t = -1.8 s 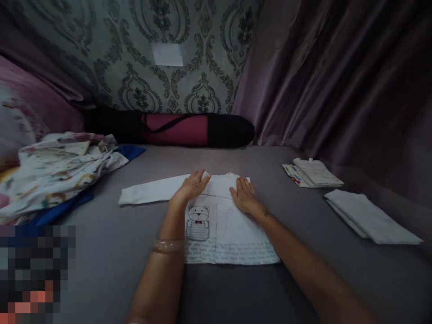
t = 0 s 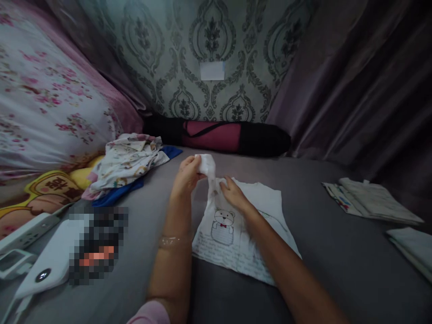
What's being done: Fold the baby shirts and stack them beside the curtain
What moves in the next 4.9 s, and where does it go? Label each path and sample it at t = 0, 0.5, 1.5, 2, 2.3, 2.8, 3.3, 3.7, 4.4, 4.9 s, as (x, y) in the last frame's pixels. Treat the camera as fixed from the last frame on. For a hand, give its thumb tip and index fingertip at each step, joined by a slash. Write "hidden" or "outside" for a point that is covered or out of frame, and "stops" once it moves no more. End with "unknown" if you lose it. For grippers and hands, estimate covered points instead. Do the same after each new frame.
left hand: (203, 152)/(202, 159) (240, 170)/(242, 177) (215, 189)/(221, 181) (217, 184)/(222, 176) (225, 186)/(227, 183) (232, 189)/(222, 180) (232, 190)/(223, 180) (231, 190)/(223, 180) (230, 191)/(220, 178) (207, 223)/(206, 199)
right hand: (220, 183)/(223, 176) (261, 179)/(246, 186) (259, 195)/(260, 194) (257, 194)/(254, 186) (227, 197)/(227, 183) (236, 198)/(239, 187) (257, 204)/(261, 194) (247, 204)/(248, 191) (261, 218)/(263, 201) (297, 266)/(290, 237)

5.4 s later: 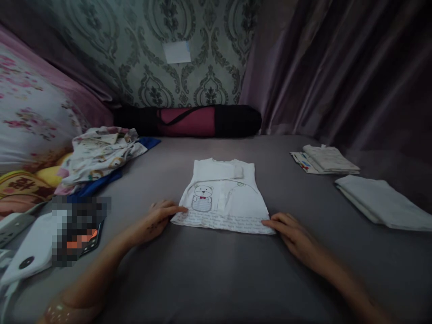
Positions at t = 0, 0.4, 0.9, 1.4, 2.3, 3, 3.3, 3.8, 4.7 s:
white baby shirt with bear print: (224, 196) (223, 196) (223, 193) (224, 181) (224, 173) stops
left hand: (172, 216)/(187, 209) (176, 215)/(186, 213) (179, 204)/(188, 202) (185, 182)/(191, 179) (197, 162)/(196, 167) (197, 160)/(196, 163) (197, 159)/(195, 162) (220, 166)/(222, 160) (209, 166)/(201, 160)
right hand: (279, 230)/(260, 223) (272, 230)/(263, 222) (271, 214)/(262, 211) (267, 186)/(260, 184) (248, 169)/(250, 167) (252, 161)/(251, 163) (252, 160)/(254, 165) (228, 164)/(227, 158) (237, 167)/(239, 161)

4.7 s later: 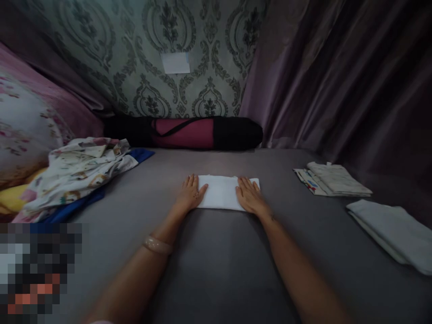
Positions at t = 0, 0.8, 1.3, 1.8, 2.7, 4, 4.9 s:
left hand: (206, 185)/(196, 177) (195, 180)/(193, 176) (193, 183)/(192, 176) (190, 183)/(189, 176) (185, 180)/(186, 174) (197, 176)/(201, 172) (216, 189)/(210, 178)
right hand: (237, 188)/(239, 179) (240, 188)/(245, 180) (233, 180)/(238, 174) (221, 184)/(226, 177) (200, 183)/(207, 173) (202, 188)/(206, 176) (221, 190)/(223, 179)

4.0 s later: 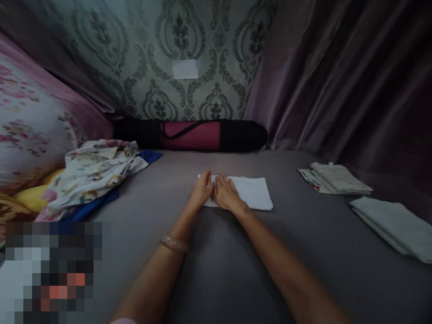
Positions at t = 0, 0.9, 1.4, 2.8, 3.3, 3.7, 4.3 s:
left hand: (210, 177)/(212, 173) (227, 189)/(220, 179) (215, 186)/(203, 178) (225, 190)/(222, 181) (216, 187)/(208, 179) (209, 186)/(199, 178) (207, 188)/(199, 193)
right hand: (214, 188)/(216, 177) (232, 189)/(232, 179) (242, 187)/(245, 179) (228, 190)/(228, 180) (244, 185)/(250, 178) (256, 186)/(261, 179) (258, 189)/(263, 192)

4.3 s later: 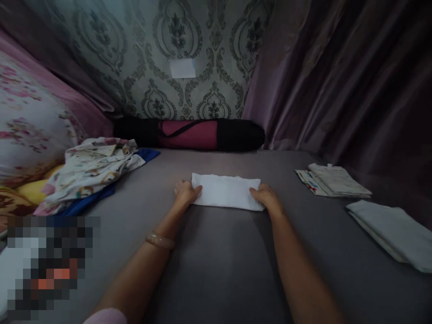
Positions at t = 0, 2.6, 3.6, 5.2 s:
white baby shirt with bear print: (227, 192) (204, 192) (200, 193) (203, 192)
left hand: (200, 186)/(192, 191) (200, 175)/(200, 176) unknown
right hand: (251, 189)/(256, 192) (198, 179)/(200, 182) (201, 181)/(208, 172) (176, 198)/(181, 187)

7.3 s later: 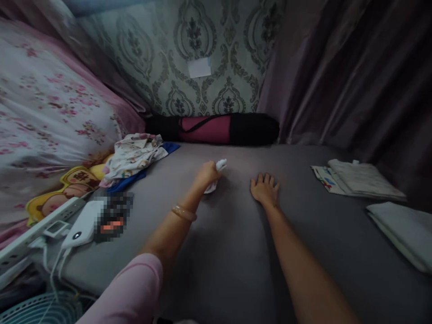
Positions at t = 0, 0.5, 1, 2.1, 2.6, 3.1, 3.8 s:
white baby shirt with bear print: (214, 176) (225, 186) (224, 186) (225, 185) (220, 185) (222, 186) (260, 209)
left hand: (219, 174)/(216, 171) (227, 165)/(228, 167) (227, 181)/(221, 171) (224, 179)/(217, 169) (209, 171)/(202, 170) (225, 181)/(222, 177) (244, 201)/(242, 197)

